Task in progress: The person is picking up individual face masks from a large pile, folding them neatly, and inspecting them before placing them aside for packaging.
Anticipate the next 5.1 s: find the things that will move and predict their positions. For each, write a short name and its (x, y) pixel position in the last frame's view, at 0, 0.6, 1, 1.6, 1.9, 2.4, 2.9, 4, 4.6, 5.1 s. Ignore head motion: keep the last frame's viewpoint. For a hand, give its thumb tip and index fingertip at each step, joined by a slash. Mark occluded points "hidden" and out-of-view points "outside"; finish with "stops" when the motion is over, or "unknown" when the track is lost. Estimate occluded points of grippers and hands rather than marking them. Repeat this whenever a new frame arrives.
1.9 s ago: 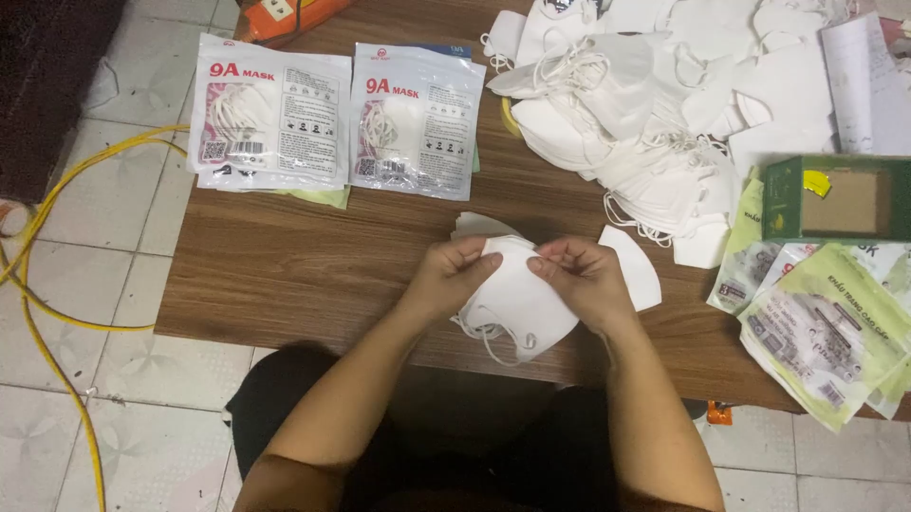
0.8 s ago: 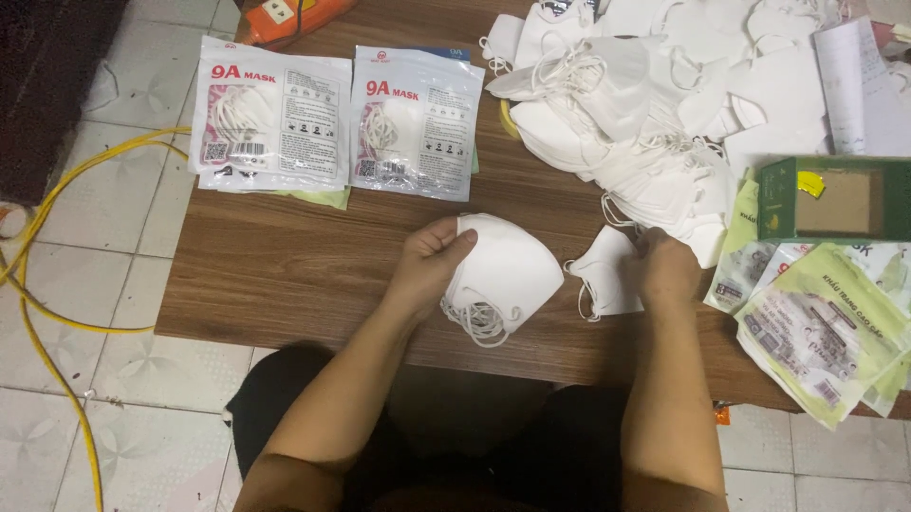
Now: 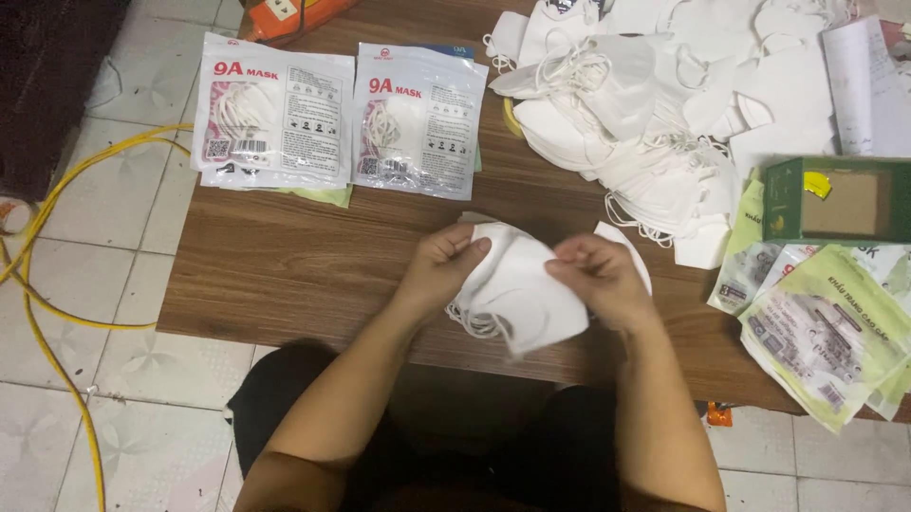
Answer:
stack of white face masks: (491, 277) (509, 293) (518, 279) (509, 285) (514, 292) (491, 288) (499, 294) (580, 252) (630, 255) (630, 255)
stack of white face masks: hidden hidden hidden hidden hidden hidden hidden (444, 213) (497, 256) (492, 257)
white folded face mask: (626, 256) (626, 256) (626, 256) (626, 256) (611, 270) (581, 259) (505, 289) hidden hidden hidden
left hand: (484, 242)/(493, 235) (499, 260)/(510, 247) (484, 246)/(493, 232) (477, 267)/(495, 243) (478, 272)/(497, 248) (473, 265)/(493, 250) (482, 247)/(486, 250) (394, 193)/(412, 187) (463, 228)/(477, 224) (463, 229)/(479, 229)
right hand: (549, 268)/(557, 256) (538, 270)/(543, 261) (524, 291)/(537, 243) (620, 254)/(626, 242) (625, 270)/(645, 251) (611, 241)/(620, 234) (512, 264)/(517, 257) (544, 283)/(542, 255) (596, 252)/(625, 222) (606, 243)/(627, 224)

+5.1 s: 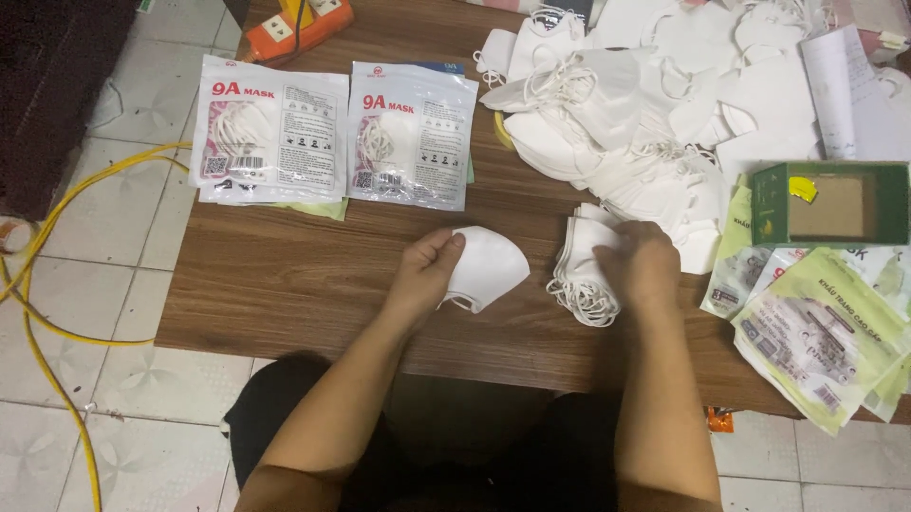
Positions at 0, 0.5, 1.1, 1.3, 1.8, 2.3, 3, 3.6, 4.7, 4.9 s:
stack of white face masks: (484, 266) (483, 260) (507, 294) (505, 294) (492, 269) (492, 270) (492, 269) (480, 272) (484, 262) (485, 262)
white folded face mask: (598, 256) (546, 286) (512, 295) (509, 295) hidden hidden hidden hidden hidden hidden
white folded face mask: hidden hidden hidden hidden hidden (594, 260) (593, 258) (522, 296) hidden hidden
left hand: (455, 239)/(471, 239) (463, 240)/(476, 235) (484, 259)/(497, 257) (481, 258)/(491, 254) (470, 247)/(482, 239) (471, 246)/(483, 240) (471, 245)/(485, 238) (472, 249)/(484, 244) (457, 239)/(466, 231) (455, 240)/(465, 234)
right hand: (598, 251)/(617, 231) (557, 266)/(566, 253) (519, 274)/(522, 268) (513, 274)/(516, 268) (591, 265)/(615, 239) (594, 262)/(614, 241) (600, 256)/(615, 232) (531, 268)/(532, 267) (596, 266)/(628, 240) (586, 273)/(627, 235)

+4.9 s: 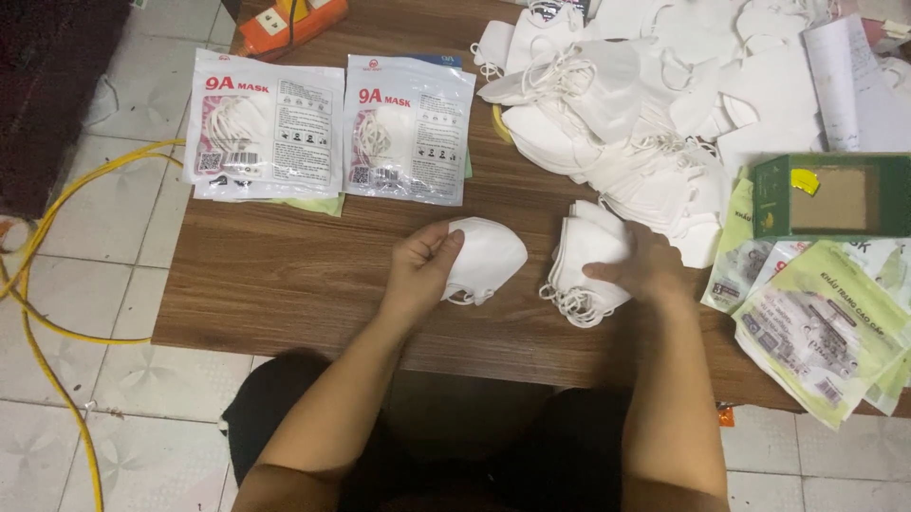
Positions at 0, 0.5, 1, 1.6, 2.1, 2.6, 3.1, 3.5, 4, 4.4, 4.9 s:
stack of white face masks: (591, 262) (621, 226) (615, 248) stops
stack of white face masks: (484, 257) (486, 260) (491, 265) (493, 266) (493, 267) (493, 267) (485, 262) (485, 268) (495, 271) (498, 272) (502, 276)
white folded face mask: hidden hidden hidden hidden hidden (604, 243) (597, 238) (506, 283) hidden hidden hidden
left hand: (453, 236)/(464, 229) (459, 236)/(466, 228) (464, 239)/(471, 234) (464, 242)/(473, 236) (465, 242)/(473, 236) (465, 242)/(473, 237) (460, 238)/(470, 233) (463, 241)/(473, 235) (462, 238)/(475, 233) (479, 249)/(473, 215) (475, 254)/(488, 244)
right hand: (587, 267)/(629, 229) (616, 243)/(664, 210) (629, 237)/(648, 209) (623, 244)/(639, 229) (626, 246)/(636, 225) (627, 244)/(638, 227) (631, 226)/(638, 217) (524, 264)/(524, 257) (510, 257)/(517, 259) (515, 257)/(520, 255) (606, 248)/(627, 220)

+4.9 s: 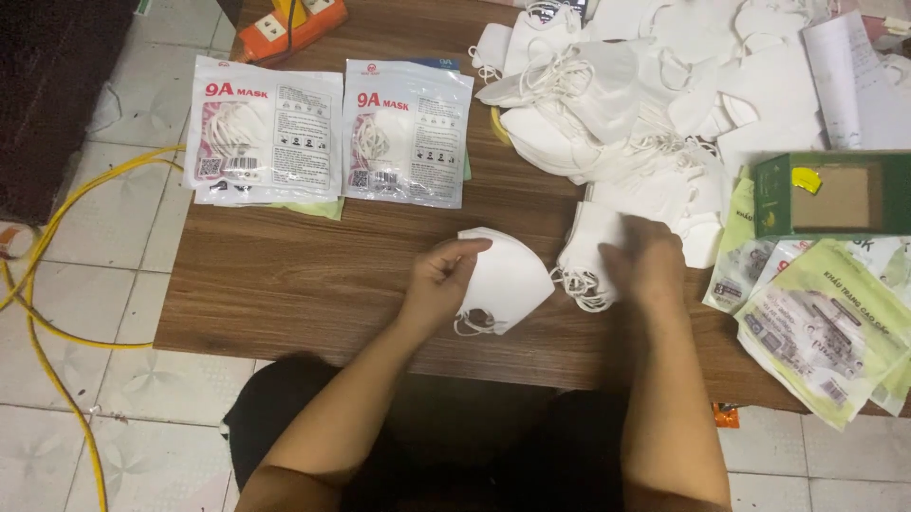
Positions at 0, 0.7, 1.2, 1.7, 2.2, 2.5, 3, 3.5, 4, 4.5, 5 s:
stack of white face masks: (503, 279) (504, 279) (502, 277) (485, 273) (499, 280) (501, 280) (499, 280) (482, 276) (505, 288) stops
white folded face mask: hidden (599, 250) (598, 249) (529, 292) hidden hidden hidden hidden hidden hidden hidden
white folded face mask: hidden hidden hidden hidden hidden (598, 249) (594, 252) (524, 287) (513, 291) hidden hidden
right hand: (606, 250)/(628, 223) (605, 253)/(629, 227) (602, 244)/(623, 230) (545, 271)/(551, 258) (592, 246)/(600, 229) (610, 254)/(627, 230) (610, 252)/(624, 236) (543, 268)/(544, 260) (525, 270)/(530, 269) (588, 244)/(597, 231) (608, 254)/(632, 225)

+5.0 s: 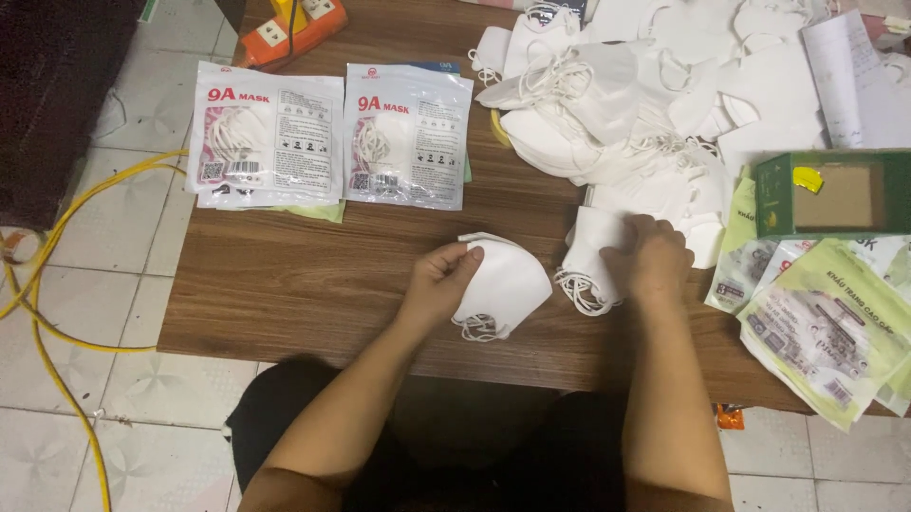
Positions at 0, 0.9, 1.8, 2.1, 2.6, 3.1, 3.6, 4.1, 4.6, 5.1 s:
stack of white face masks: (503, 283) (500, 283) (482, 273) (498, 290) (507, 295) (505, 292) stops
white folded face mask: (599, 249) (599, 247) (556, 277) (517, 294) hidden hidden hidden hidden hidden hidden
white folded face mask: hidden hidden hidden hidden hidden (603, 249) (600, 250) (524, 300) hidden hidden
left hand: (477, 252)/(483, 253) (476, 250)/(484, 253) (466, 243)/(472, 244) (475, 249)/(483, 255) (488, 263)/(493, 261) (476, 256)/(478, 223) (479, 266)/(501, 264) (498, 272)/(499, 257) (487, 258)/(490, 261) (486, 257)/(490, 261)
right hand: (608, 255)/(631, 225) (611, 250)/(639, 225) (576, 254)/(572, 247) (533, 271)/(536, 276) (538, 273)/(540, 260) (607, 257)/(630, 230) (614, 247)/(623, 238) (529, 280)/(534, 267) (617, 250)/(626, 229) (620, 252)/(630, 234)

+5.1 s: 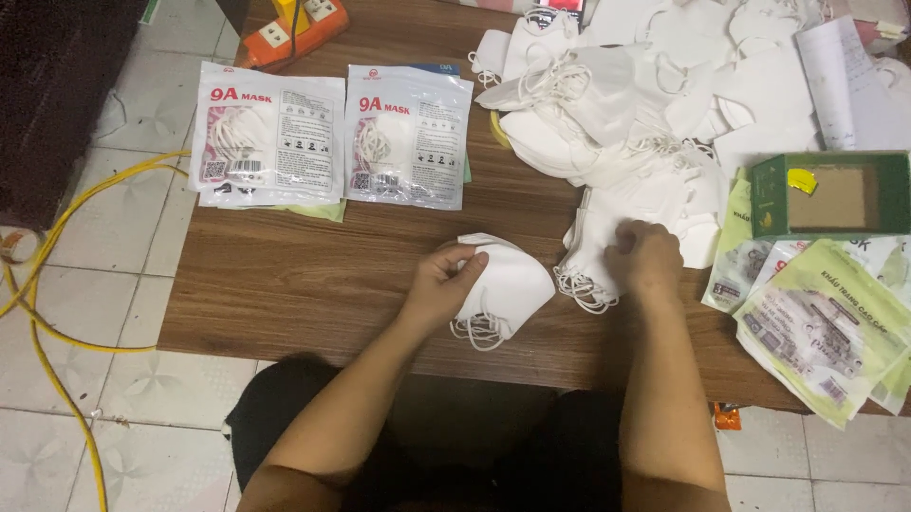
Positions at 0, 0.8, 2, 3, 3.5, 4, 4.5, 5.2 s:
stack of white face masks: (504, 287) (482, 280) (506, 291) (496, 281) (495, 291) (471, 273) (489, 307) (500, 284)
white folded face mask: (599, 247) (547, 278) (512, 289) hidden hidden hidden hidden hidden
white folded face mask: hidden hidden (617, 242) (598, 255) (514, 295) hidden hidden hidden
left hand: (484, 257)/(489, 261) (473, 250)/(480, 252) (480, 256)/(484, 254) (472, 254)/(475, 253) (475, 251)/(483, 255) (449, 239)/(450, 233) (459, 269)/(469, 242) (410, 222)/(426, 228)
right hand: (616, 253)/(626, 235) (571, 256)/(567, 229) (527, 280)/(522, 252) (620, 239)/(630, 231) (525, 279)/(529, 268) (517, 281)/(489, 245) (489, 315)/(489, 276) (501, 285)/(502, 259)

